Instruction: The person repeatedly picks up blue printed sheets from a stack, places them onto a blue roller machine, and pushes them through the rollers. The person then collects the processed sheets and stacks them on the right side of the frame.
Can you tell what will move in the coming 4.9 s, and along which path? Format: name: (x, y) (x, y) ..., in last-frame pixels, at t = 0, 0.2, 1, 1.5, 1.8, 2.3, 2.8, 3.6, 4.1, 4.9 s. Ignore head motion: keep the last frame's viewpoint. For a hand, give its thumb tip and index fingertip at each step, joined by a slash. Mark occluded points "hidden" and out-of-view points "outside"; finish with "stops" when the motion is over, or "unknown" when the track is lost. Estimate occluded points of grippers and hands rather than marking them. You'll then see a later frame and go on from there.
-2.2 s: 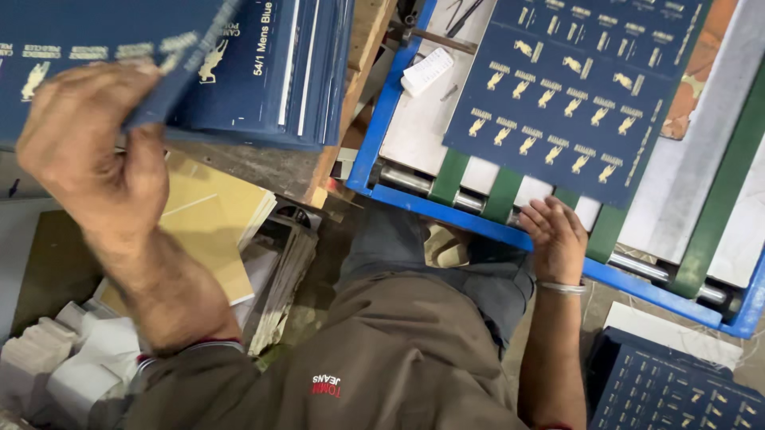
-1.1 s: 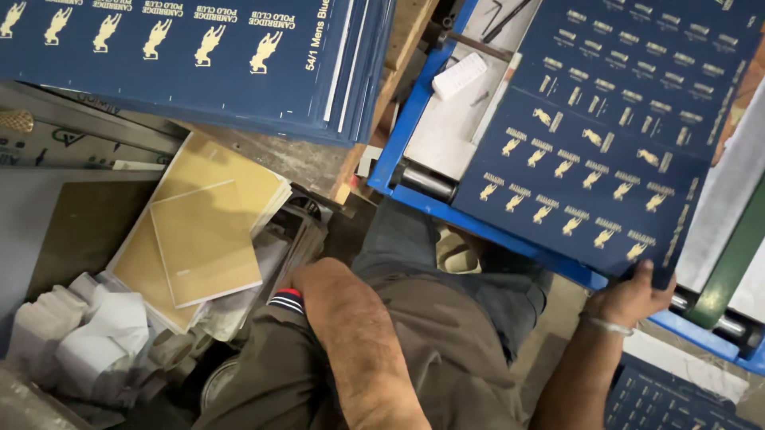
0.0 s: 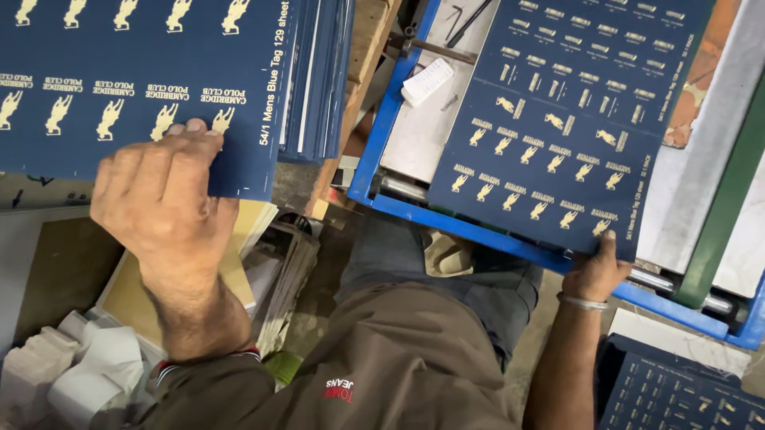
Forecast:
blue printed sheet: (574, 107) (581, 85) (618, 40) hidden hidden hidden hidden hidden hidden hidden
blue printed sheet: (137, 78) (131, 76) (386, 108) (586, 113) (560, 133) (552, 125) (573, 81) (599, 44) hidden hidden
blue printed sheet: hidden hidden (88, 98) (92, 97) (104, 83) (127, 62) (114, 80) (246, 118) (540, 94) (539, 119)
blue printed sheet: hidden hidden hidden hidden hidden hidden hidden outside (73, 75) (124, 62)
left hand: (211, 170)/(214, 138) (212, 176)/(209, 145) (378, 284)/(360, 206) (259, 147)/(227, 87) (235, 171)/(207, 107) (189, 147)/(197, 109) (203, 159)/(200, 111) (414, 278)/(405, 194) (233, 130)/(189, 67) (204, 134)/(207, 107)
right hand: (609, 233)/(614, 228) (594, 231)/(594, 226) (541, 181)/(543, 150) (641, 244)/(658, 241) (599, 277)/(606, 272) (590, 269)/(601, 259) (593, 215)/(584, 220) (486, 189)/(478, 160) (624, 231)/(641, 214) (593, 271)/(609, 256)

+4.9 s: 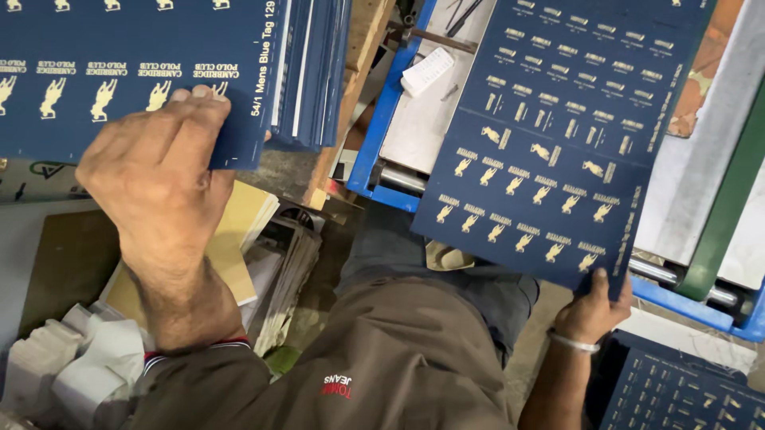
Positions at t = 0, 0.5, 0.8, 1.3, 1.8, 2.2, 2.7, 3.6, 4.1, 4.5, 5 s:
blue printed sheet: (559, 125) (582, 74) (582, 74) (582, 74) (582, 74) (582, 74) hidden hidden hidden hidden hidden
blue printed sheet: (132, 66) (128, 66) (142, 64) (128, 71) (258, 135) (535, 79) (558, 125) (554, 97) (554, 97) hidden hidden
blue printed sheet: hidden hidden hidden hidden outside (90, 82) (138, 83) (63, 135) (323, 150) (571, 98) (549, 140)
blue printed sheet: hidden hidden hidden hidden hidden hidden hidden hidden (141, 104) (215, 86) (115, 85)
left hand: (213, 137)/(215, 110) (212, 154)/(214, 114) (205, 153)/(208, 119) (203, 172)/(176, 120) (432, 277)/(435, 207) (254, 154)/(188, 83) (217, 162)/(206, 122) (275, 150)/(264, 115) (354, 240)/(309, 149) (237, 112)/(203, 69) (209, 154)/(197, 108)
right hand: (600, 269)/(617, 254) (548, 264)/(535, 263) (499, 308)/(507, 296) (491, 305)/(496, 299) (478, 192)/(457, 159) (604, 198)/(625, 203) (593, 270)/(608, 267) (538, 211)/(524, 188) (574, 176)/(589, 138) (647, 233)/(665, 219) (589, 291)/(599, 280)

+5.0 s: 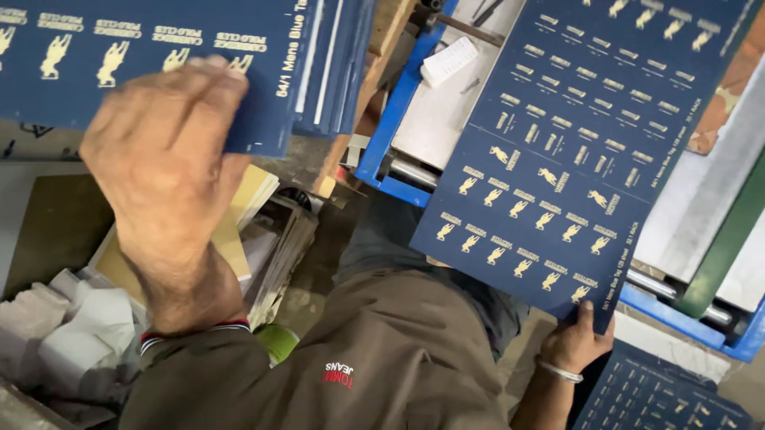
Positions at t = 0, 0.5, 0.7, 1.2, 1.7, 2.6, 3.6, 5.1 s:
blue printed sheet: (574, 149) (586, 117) (593, 104) (638, 79) (638, 79) hidden hidden hidden
blue printed sheet: (143, 54) (145, 50) (146, 51) (99, 37) (353, 117) (572, 148) (590, 95) hidden
blue printed sheet: hidden hidden hidden (246, 75) (246, 75) (169, 40) (110, 54) (571, 149)
left hand: (232, 135)/(227, 87) (222, 136)/(227, 97) (232, 139)/(235, 94) (187, 121)/(184, 71) (411, 306)/(405, 222) (225, 121)/(242, 83) (205, 106)/(191, 62) (235, 101)/(227, 79)
right hand: (587, 301)/(599, 291) (609, 254)/(617, 247) (609, 235)/(612, 229) (536, 218)/(524, 202) (532, 181)/(526, 153) (588, 303)/(599, 291) (570, 237)/(562, 229) (598, 301)/(609, 287)

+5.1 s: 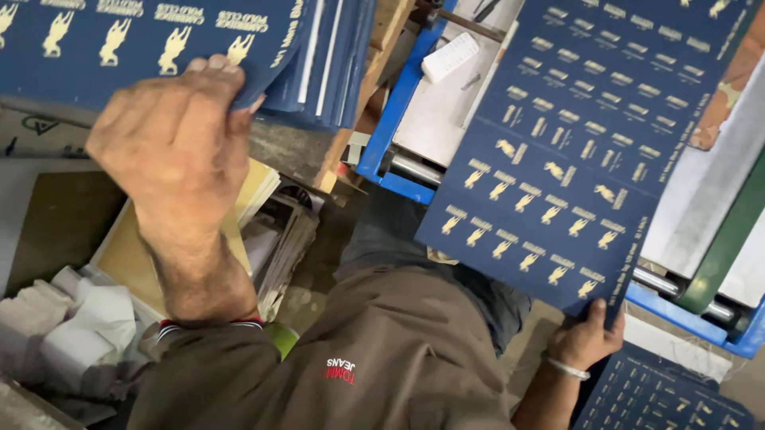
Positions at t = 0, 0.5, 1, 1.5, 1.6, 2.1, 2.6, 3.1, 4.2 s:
blue printed sheet: (574, 149) (579, 141) (598, 96) (646, 66) (646, 66) (646, 66) hidden hidden hidden
blue printed sheet: (137, 48) (164, 30) (152, 42) (246, 72) (300, 96) (546, 76) (582, 130) (571, 138) (624, 65)
blue printed sheet: hidden hidden hidden outside outside (98, 57) (138, 50) (149, 39) (158, 8)
left hand: (236, 104)/(228, 83) (213, 127)/(228, 103) (269, 148)/(237, 95) (356, 188)/(365, 142) (433, 224)/(448, 172) (285, 128)/(244, 50) (230, 128)/(238, 76) (222, 132)/(236, 93) (207, 97)/(215, 57)
right hand: (600, 302)/(611, 288) (609, 288)/(619, 273) (612, 239)/(606, 237) (516, 225)/(504, 177) (497, 232)/(477, 169) (619, 198)/(640, 178) (608, 273)/(619, 265) (590, 278)/(600, 271) (555, 204)/(546, 185)

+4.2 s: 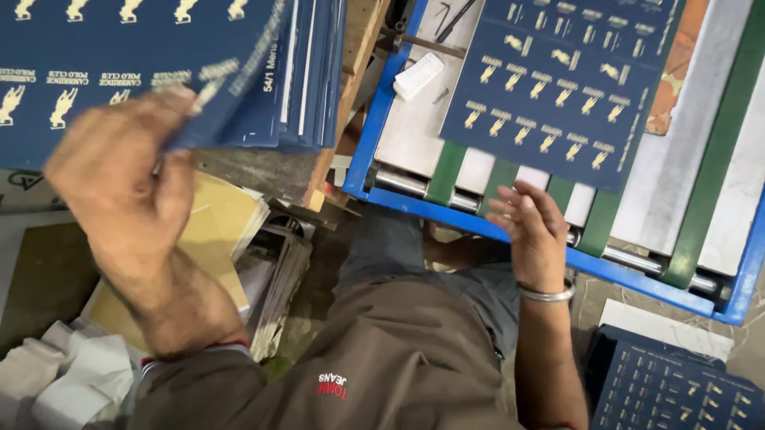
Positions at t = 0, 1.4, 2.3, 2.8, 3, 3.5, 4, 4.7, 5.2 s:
blue printed sheet: (132, 66) (535, 133) (554, 96) (554, 96) (554, 96) hidden hidden hidden hidden
blue printed sheet: (251, 119) (131, 62) (108, 61) (294, 90) (338, 97) (414, 109) (622, 171) (592, 120) (537, 92)
blue printed sheet: hidden hidden hidden hidden hidden hidden hidden (174, 63) (126, 102)
left hand: (182, 137)/(186, 101) (215, 139)/(216, 104) (227, 133)/(219, 84) unknown
right hand: (527, 200)/(517, 183) (575, 279)/(588, 268) (565, 227)/(557, 219) (477, 191)/(469, 179) (415, 179)/(404, 157) (489, 160)/(487, 150) (575, 212)/(594, 213) (597, 254)/(613, 250) (575, 181)/(569, 178)

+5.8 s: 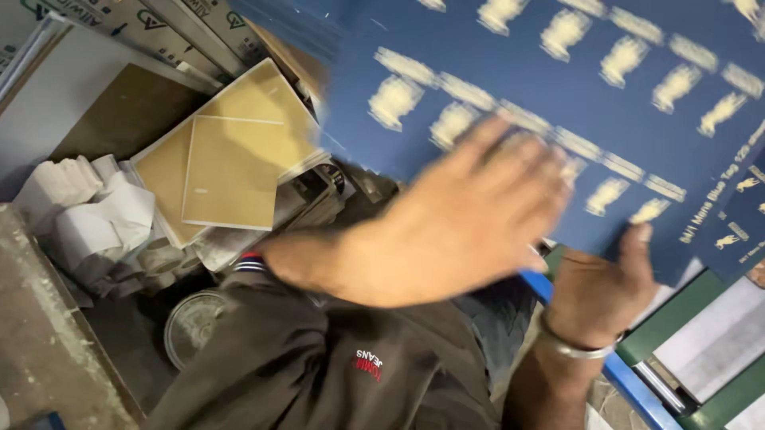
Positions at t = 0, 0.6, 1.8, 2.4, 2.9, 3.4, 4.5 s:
blue printed sheet: (550, 96) (680, 211) (748, 174) (748, 174) hidden hidden hidden
blue printed sheet: hidden (339, 23) (291, 22) (515, 104) (683, 184) (636, 221) (684, 176)
blue printed sheet: hidden hidden hidden (286, 6) (324, 15) (327, 15) outside
left hand: (533, 255)/(560, 176) (409, 94)/(421, 40) (355, 111)/(381, 58) (512, 288)/(544, 198) (394, 101)/(409, 37) (351, 106)/(395, 60) (354, 90)/(366, 50)
right hand: (644, 229)/(643, 191) (677, 341)/(695, 348) (601, 295)/(592, 286) (621, 251)/(641, 210) (686, 325)/(706, 320) (618, 368)/(634, 362) (606, 302)/(598, 289)

